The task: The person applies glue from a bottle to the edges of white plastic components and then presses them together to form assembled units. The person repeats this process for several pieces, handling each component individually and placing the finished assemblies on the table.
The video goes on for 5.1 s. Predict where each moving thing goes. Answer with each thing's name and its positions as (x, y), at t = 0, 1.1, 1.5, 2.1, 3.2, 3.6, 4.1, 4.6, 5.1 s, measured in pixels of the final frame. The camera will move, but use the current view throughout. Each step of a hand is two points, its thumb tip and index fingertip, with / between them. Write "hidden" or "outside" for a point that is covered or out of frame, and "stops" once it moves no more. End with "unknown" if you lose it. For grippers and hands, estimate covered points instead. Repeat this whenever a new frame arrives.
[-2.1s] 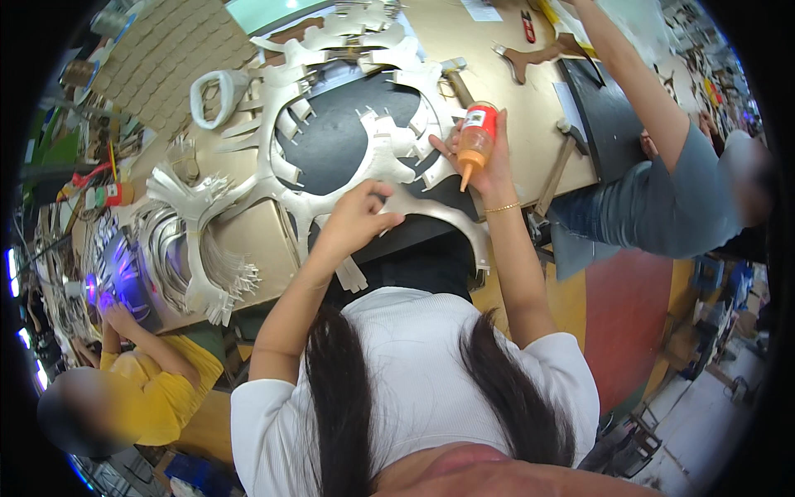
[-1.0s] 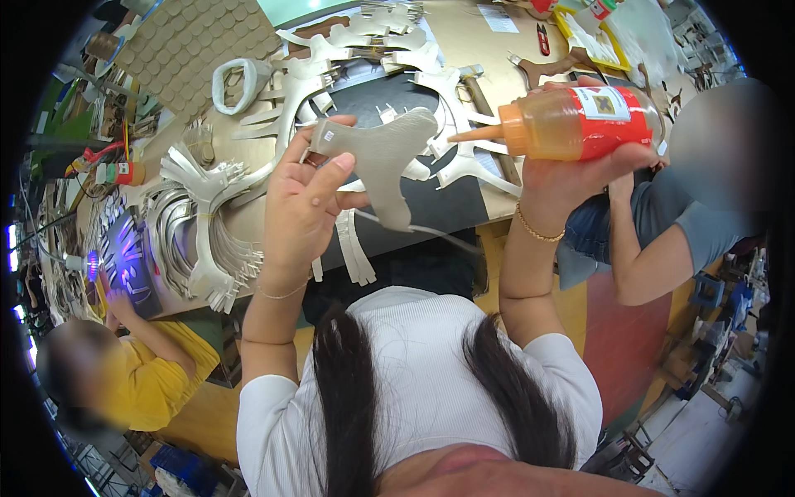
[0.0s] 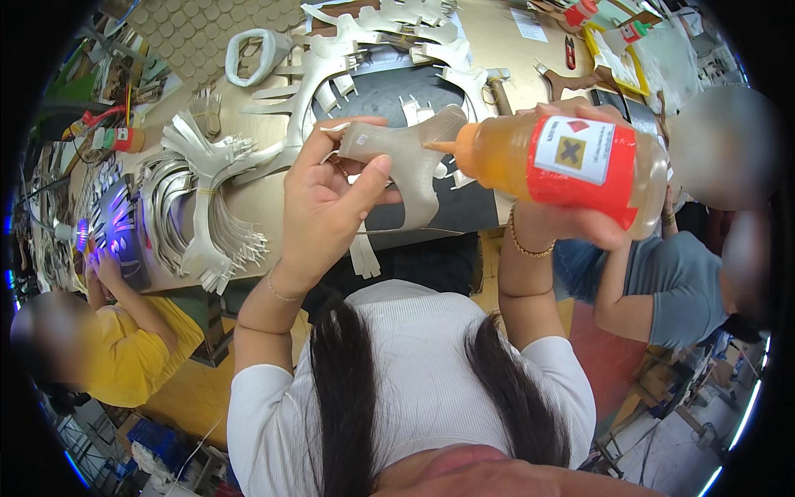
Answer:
glue bottle with red label and orange nozzle: (559, 162) (671, 221) (638, 193) (565, 151) (539, 158) (663, 207) (655, 218) (634, 195) (602, 173)
white branched cutout piece: (405, 154) (480, 101) (481, 104) (481, 104) (481, 104) (481, 104) hidden hidden hidden
white branched cutout piece: (436, 144) (436, 144) (427, 140) (368, 130) (370, 149) (490, 137) (485, 128) stops
left hand: (387, 161)/(379, 124) (474, 109)/(462, 92) (403, 166)/(389, 147) (374, 175)/(364, 124) (389, 189)/(378, 141) (478, 153)/(478, 145) (490, 144)/(485, 148) (415, 156)/(397, 135) (393, 154)/(387, 137)
right hand: (600, 262)/(573, 95) (699, 296)/(706, 217) (681, 259)/(665, 168) (622, 216)/(594, 109) (571, 239)/(579, 109) (698, 281)/(696, 195) (687, 282)/(679, 201) (679, 251)/(668, 176) (660, 218)/(628, 142)

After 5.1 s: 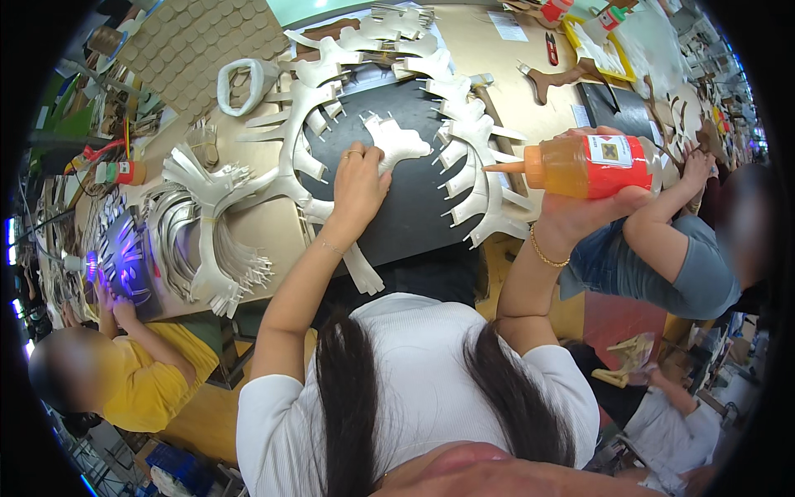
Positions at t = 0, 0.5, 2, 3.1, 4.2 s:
glue bottle with red label and orange nozzle: (588, 166) (568, 154) (515, 129) (641, 207) (433, 149)
white branched cutout piece: (395, 143) (382, 146) (310, 146) (491, 150) (480, 144)
white branched cutout piece: hidden hidden (386, 148) (386, 148) (347, 124)
left hand: (386, 170)/(378, 154) (376, 167)/(377, 144) (327, 171)/(317, 129) (490, 170)/(482, 158) (357, 155)/(354, 149)
right hand: (650, 205)/(612, 131) (635, 189)/(597, 118) (579, 111)/(509, 79) (676, 213)/(642, 177) (469, 117)/(435, 123)

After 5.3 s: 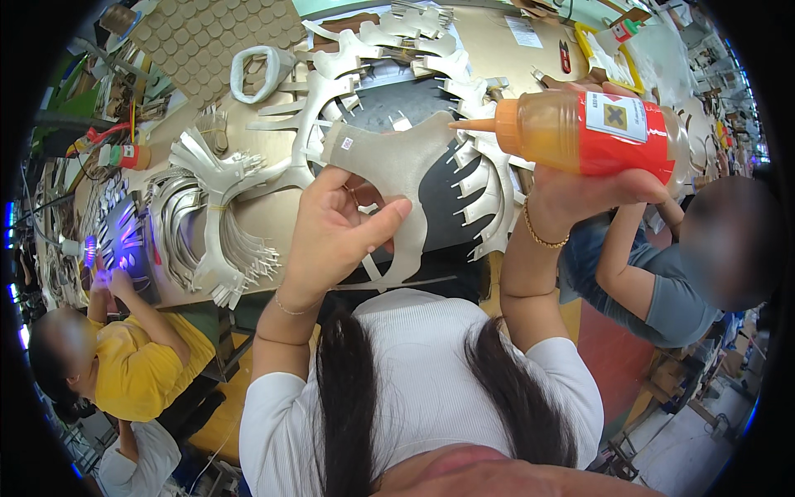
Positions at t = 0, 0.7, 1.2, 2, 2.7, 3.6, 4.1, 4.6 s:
glue bottle with red label and orange nozzle: (586, 133) (552, 172) (649, 176) (569, 141) (459, 150) (574, 107) (524, 71) (485, 118)
white branched cutout piece: (395, 159) (397, 158) (407, 119) (414, 68) stops
white branched cutout piece: (401, 123) (401, 123) (401, 123) (372, 180) (318, 165) (255, 154) (325, 171) (330, 163)
left hand: (407, 202)/(392, 148) (413, 205)/(396, 156) (416, 149)/(408, 125) (389, 179)/(368, 160) (334, 203)/(324, 204) (319, 182)/(279, 141) (374, 217)/(337, 167) (379, 215)/(347, 164)
right hand: (662, 205)/(615, 84) (584, 278)/(571, 98) (690, 271)/(686, 158) (619, 137)/(573, 103) (494, 123)/(461, 125) (654, 136)/(593, 59) (589, 111)/(591, 31) (586, 248)/(527, 29)

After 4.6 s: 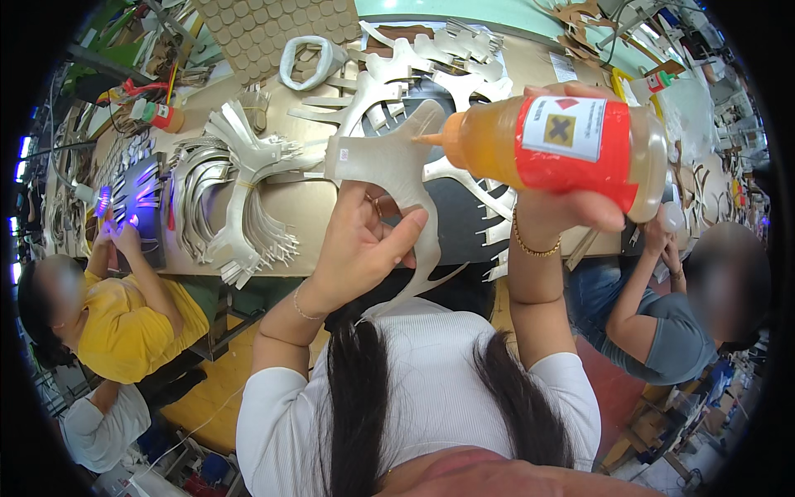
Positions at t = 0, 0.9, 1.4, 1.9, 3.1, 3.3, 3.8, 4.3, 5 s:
glue bottle with red label and orange nozzle: (550, 147) (661, 179) (645, 183) (547, 65) (199, 64) (220, 74) stops
white branched cutout piece: (391, 159) (440, 143) (457, 119) (448, 116) stops
small beige oval pad: hidden hidden hidden hidden hidden hidden hidden (338, 70) (400, 161)
left hand: (421, 218)/(396, 165) (441, 181)/(439, 159) (449, 144)/(439, 139) (413, 202)/(413, 183) (208, 54)/(189, 58) (226, 61)/(209, 64) (224, 81)/(212, 66) (360, 104)/(348, 97) (408, 137)/(412, 147)
right hand: (611, 269)/(585, 77) (697, 199)/(665, 146) (677, 192)/(647, 155) (567, 66)/(542, 51) (422, 103)/(400, 116) (405, 93)/(400, 97) (315, 68)/(312, 67) (333, 62)/(329, 54) (406, 154)/(412, 142)

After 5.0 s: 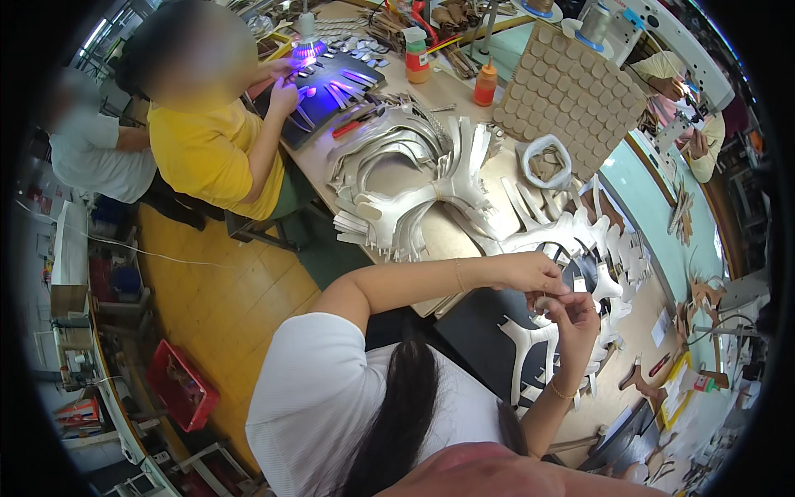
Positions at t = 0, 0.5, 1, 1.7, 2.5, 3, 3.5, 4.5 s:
white branched cutout piece: (565, 231) (565, 231) (565, 231) (565, 231) (558, 229) (571, 230) (568, 225) (566, 291)
small beige oval pad: (544, 301) (549, 307) (541, 304) (560, 317) (564, 319) (566, 317) (570, 316) (577, 324)
left hand: (565, 294)/(556, 298) (543, 291)/(550, 294) (540, 281)/(544, 280) (532, 279)/(533, 277) (544, 237)/(539, 219) (552, 246)/(547, 231) (550, 243)/(545, 231) (551, 301)/(549, 292)
right hand: (553, 302)/(562, 298) (548, 307)/(561, 288) (551, 311)/(556, 312) (565, 322)/(568, 319) (566, 329)/(564, 328) (566, 325)/(571, 319) (567, 325)/(571, 321) (584, 332)/(582, 330)

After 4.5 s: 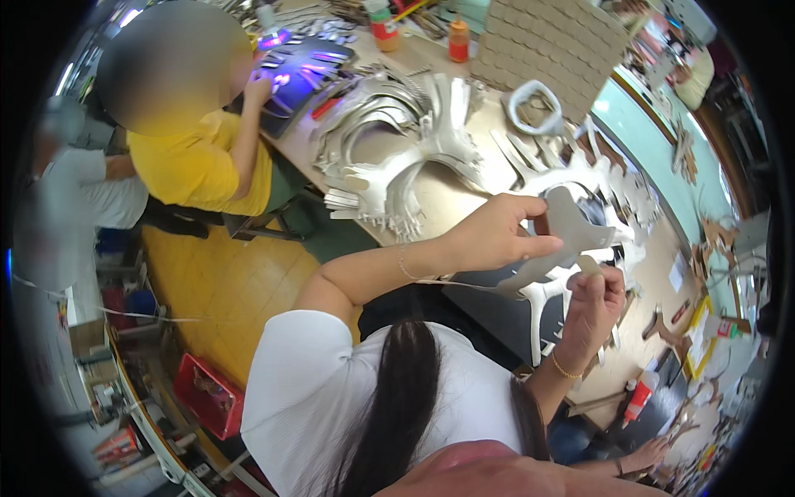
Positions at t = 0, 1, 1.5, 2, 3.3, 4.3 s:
white branched cutout piece: (571, 230) (568, 249) (566, 253) (569, 256) (569, 256) (569, 266)
small beige oval pad: (589, 266) (549, 244) stops
left hand: (556, 242)/(553, 233) (544, 265)/(551, 239) (545, 272)/(553, 247) (546, 265)/(552, 251) (554, 240)/(557, 252) (547, 249)/(542, 256)
right hand: (597, 274)/(595, 273) (564, 265)/(559, 261) (562, 264)/(560, 262) (561, 265)/(561, 265) (558, 265)/(561, 265) (554, 262)/(562, 240)

